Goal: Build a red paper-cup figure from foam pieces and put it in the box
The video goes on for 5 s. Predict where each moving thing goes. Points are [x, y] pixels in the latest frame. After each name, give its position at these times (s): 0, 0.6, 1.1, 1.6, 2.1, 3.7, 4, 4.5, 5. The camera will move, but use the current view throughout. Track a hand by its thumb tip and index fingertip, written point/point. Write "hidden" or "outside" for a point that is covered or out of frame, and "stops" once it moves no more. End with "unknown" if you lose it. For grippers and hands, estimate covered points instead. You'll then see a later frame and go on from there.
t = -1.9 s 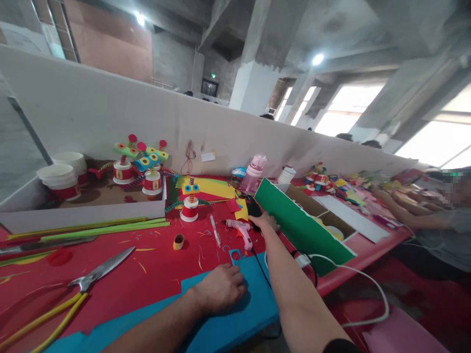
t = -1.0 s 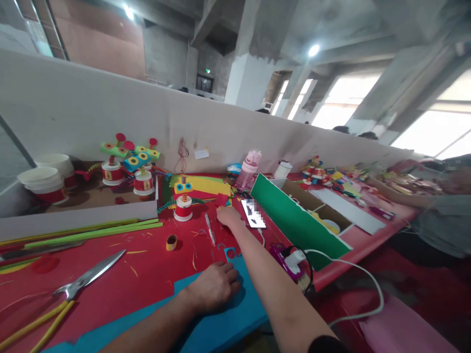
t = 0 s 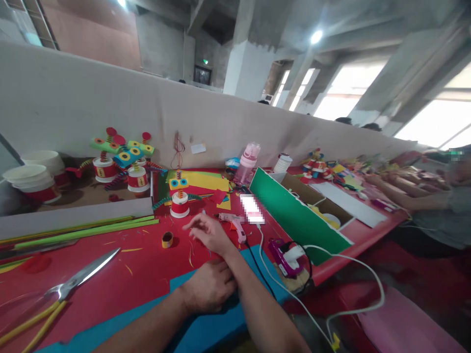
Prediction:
left hand: [233, 291]/[230, 289] [232, 286]/[227, 288] [236, 287]/[229, 287] [233, 279]/[231, 280] [238, 283]/[233, 282] [168, 240]/[172, 238] [159, 236]/[165, 229] [164, 234]/[167, 232] [162, 236]/[154, 244]
right hand: [194, 230]/[191, 229] [200, 222]/[196, 245] [215, 220]/[210, 238] [218, 220]/[215, 225] [214, 221]/[212, 221] [238, 207]/[241, 208] [171, 224]/[170, 227] [171, 231]/[166, 231] [164, 236]/[166, 235]

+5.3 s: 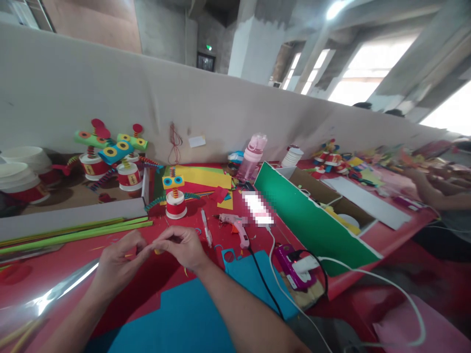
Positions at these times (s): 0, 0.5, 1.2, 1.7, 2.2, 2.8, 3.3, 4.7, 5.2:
small yellow foam tube: [158, 250] [158, 250] [157, 243] [154, 237] [156, 237] [155, 233] [156, 234] [157, 240] [161, 243]
left hand: [151, 246]/[145, 255] [154, 245]/[145, 255] [137, 233]/[143, 228] [154, 242]/[157, 224] [154, 242]/[156, 230] [152, 237]/[152, 228] [154, 237]/[153, 229] [161, 243]/[161, 230] [131, 230]/[135, 224]
right hand: [153, 244]/[154, 244] [156, 238]/[155, 242] [156, 249]/[157, 237] [159, 242]/[158, 227] [157, 241]/[159, 230] [156, 236]/[156, 235] [155, 238]/[155, 235] [163, 244]/[159, 235] [158, 251]/[160, 232]

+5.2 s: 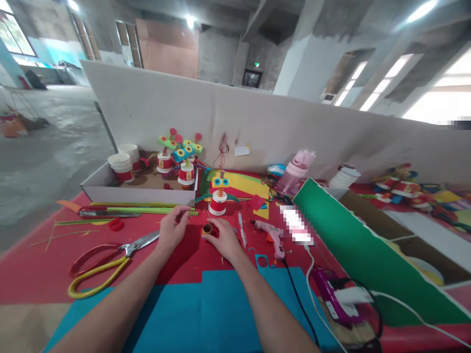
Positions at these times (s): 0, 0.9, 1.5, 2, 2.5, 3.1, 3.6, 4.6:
small yellow foam tube: [208, 229] [208, 231] [211, 226] [225, 220] [223, 218] [219, 222] [216, 222] [214, 230]
left hand: [188, 213]/[190, 210] [191, 214]/[194, 212] [193, 215]/[196, 214] [193, 216]/[196, 215] [194, 216]/[196, 215] [194, 217]/[197, 214] [194, 217]/[196, 215] [219, 202]/[213, 193]
right hand: [203, 236]/[206, 221] [206, 230]/[210, 216] [205, 230]/[208, 221] [230, 209]/[223, 218] [223, 216]/[222, 213] [213, 222]/[216, 217] [211, 224]/[214, 218] [211, 235]/[211, 228]

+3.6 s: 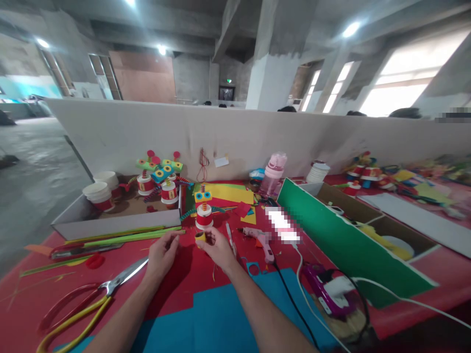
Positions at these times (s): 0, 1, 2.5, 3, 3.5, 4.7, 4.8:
red paper-cup figure with yellow head: [204, 216] [204, 216] [147, 197] [149, 198] [144, 192] [141, 182] [141, 182]
small yellow foam tube: [200, 239] [200, 247] [197, 249] stops
pink hot glue gun: [261, 237] [261, 237] [258, 236] [258, 236] [247, 217] [210, 206] [208, 205]
left hand: [179, 237]/[182, 234] [203, 217]/[196, 209] [147, 194]/[138, 188] [149, 196]/[138, 189] [140, 187]/[137, 180] [117, 174]/[129, 168] [119, 175]/[130, 169]
right hand: [196, 242]/[200, 235] [199, 252]/[199, 245] [262, 244]/[263, 238] [262, 250]/[262, 235] [246, 240]/[248, 237] [206, 224]/[193, 232] [204, 223]/[192, 231]

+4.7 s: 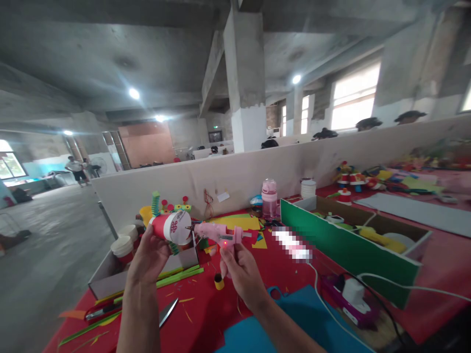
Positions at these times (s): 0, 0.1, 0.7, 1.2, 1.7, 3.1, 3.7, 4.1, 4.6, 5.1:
right hand: [222, 245]/[214, 256] [221, 245]/[213, 255] [218, 245]/[212, 254] [218, 248]/[216, 257] [219, 249]/[219, 258] [220, 245]/[216, 252] [220, 247]/[220, 258] [221, 250]/[221, 260] [222, 246]/[222, 255] [223, 243]/[225, 256]

